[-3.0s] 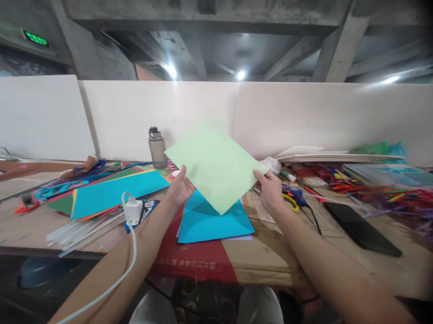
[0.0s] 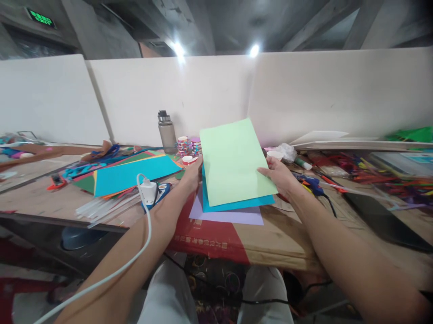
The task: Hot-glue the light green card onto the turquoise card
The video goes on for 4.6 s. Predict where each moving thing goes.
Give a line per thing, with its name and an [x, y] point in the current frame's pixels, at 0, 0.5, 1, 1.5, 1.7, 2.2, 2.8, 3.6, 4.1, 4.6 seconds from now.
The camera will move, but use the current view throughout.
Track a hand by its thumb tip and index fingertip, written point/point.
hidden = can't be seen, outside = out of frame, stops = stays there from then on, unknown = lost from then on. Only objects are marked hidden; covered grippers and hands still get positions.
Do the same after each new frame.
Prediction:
light green card: [235, 163] [240, 132] [198, 96] [192, 99] [174, 107] [154, 102] [226, 134] [234, 158] [235, 155] [235, 158]
turquoise card: [238, 202] [234, 187] [232, 163] [229, 155] [222, 151] [212, 149] [230, 187] [231, 99] [236, 95] hidden
lavender card: [227, 214] [227, 214] [227, 214] [228, 190] [235, 178] [233, 192] [236, 222] stops
left hand: [203, 154]/[210, 161] [212, 153]/[211, 145] [198, 137]/[187, 126] [192, 134]/[178, 125] [180, 137]/[171, 134] [165, 137]/[168, 132] [210, 152]/[205, 142] [220, 158]/[217, 153] stops
right hand: [257, 169]/[262, 163] [259, 165]/[260, 153] [269, 153]/[265, 152] [235, 202]/[233, 189] [242, 182]/[243, 185] [247, 201]/[238, 189] [265, 155]/[256, 152] [254, 166]/[253, 157] [257, 164]/[257, 151] [256, 164]/[256, 155]

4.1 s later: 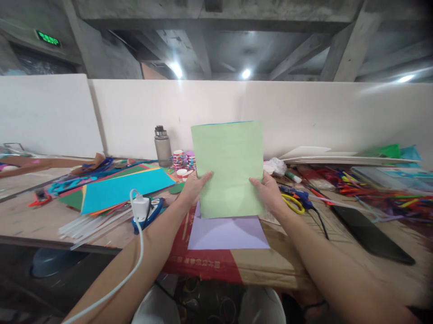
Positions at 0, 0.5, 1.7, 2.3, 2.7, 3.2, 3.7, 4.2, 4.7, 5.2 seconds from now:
light green card: [229, 170] [229, 174] [230, 182] [230, 184] [230, 185] [230, 186] [232, 184] [231, 184] [235, 190] [235, 188]
turquoise card: [228, 122] hidden hidden hidden hidden hidden hidden hidden hidden [236, 135]
right hand: [250, 179]/[250, 167] [249, 179]/[249, 170] [253, 176]/[251, 172] [252, 177]/[249, 170] [252, 177]/[249, 172] [252, 177]/[250, 173] [256, 175]/[251, 172] [259, 172]/[254, 168] [261, 170]/[257, 169] [277, 159]/[266, 160]

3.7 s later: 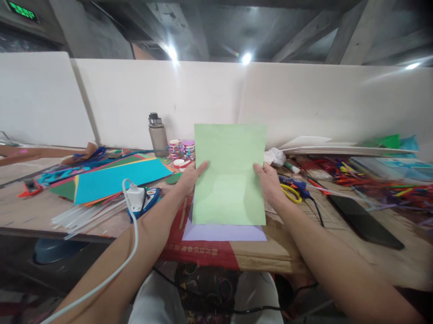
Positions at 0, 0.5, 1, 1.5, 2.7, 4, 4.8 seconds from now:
light green card: [229, 175] [228, 174] [232, 180] [232, 178] [235, 194] [236, 197] [236, 198]
turquoise card: hidden hidden hidden [234, 122] [261, 140] hidden hidden
left hand: [210, 164]/[211, 162] [206, 158]/[207, 157] [209, 158]/[210, 155] [211, 159]/[209, 152] [217, 162]/[218, 159] stops
right hand: [254, 165]/[249, 162] [257, 161]/[252, 158] [259, 160]/[255, 159] [276, 148]/[265, 150] [266, 153]/[263, 154] [274, 154]/[266, 156] [274, 152]/[267, 157]

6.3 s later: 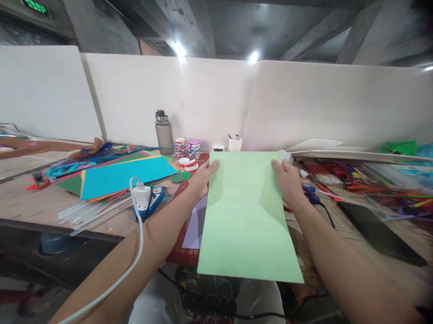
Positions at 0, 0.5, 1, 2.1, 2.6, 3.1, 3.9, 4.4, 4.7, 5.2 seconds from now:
light green card: [247, 212] [247, 211] [246, 210] [243, 213] [231, 207] [230, 209] [232, 211] [232, 210] [233, 210] [234, 203]
right hand: [273, 162]/[267, 164] [277, 163]/[271, 169] [278, 163]/[272, 169] [279, 161]/[279, 174] [252, 177]/[252, 174] [242, 186]/[243, 169] [229, 202]/[228, 188] [230, 202]/[227, 188] [231, 201]/[228, 187] [236, 189]/[235, 176]

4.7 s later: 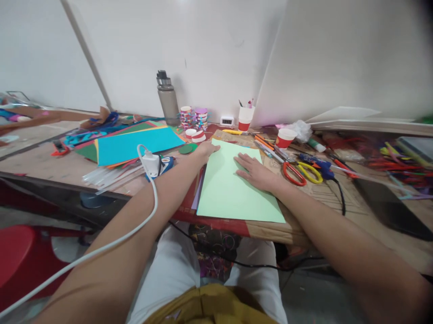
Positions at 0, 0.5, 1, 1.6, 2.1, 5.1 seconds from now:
light green card: [237, 181] [239, 174] [239, 174] [236, 172] [232, 171] [233, 160]
left hand: [225, 146]/[221, 143] [225, 137]/[223, 136] [222, 130]/[220, 124] [215, 126]/[212, 122] [213, 131]/[210, 130] [222, 151]/[218, 145]
right hand: [237, 172]/[234, 159] [242, 161]/[242, 147] [265, 143]/[261, 145] [267, 136]/[263, 135] [248, 148]/[247, 146] [235, 184]/[226, 182]

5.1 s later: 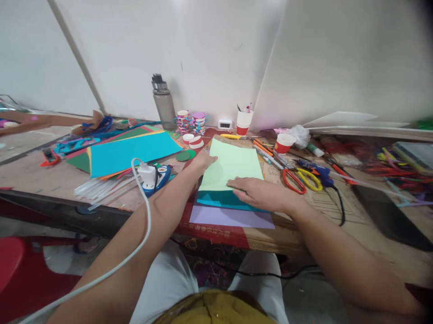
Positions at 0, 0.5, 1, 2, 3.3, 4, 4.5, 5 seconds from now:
light green card: [233, 168] [232, 174] [232, 172] [232, 163] [234, 157] [236, 167] [231, 157] [239, 151]
right hand: [235, 195]/[226, 192] [244, 207]/[228, 185] [241, 205]/[229, 191] [258, 184]/[249, 175] [254, 163]/[250, 165] [252, 173]/[248, 167] [252, 173]/[247, 173] [252, 165]/[250, 155]

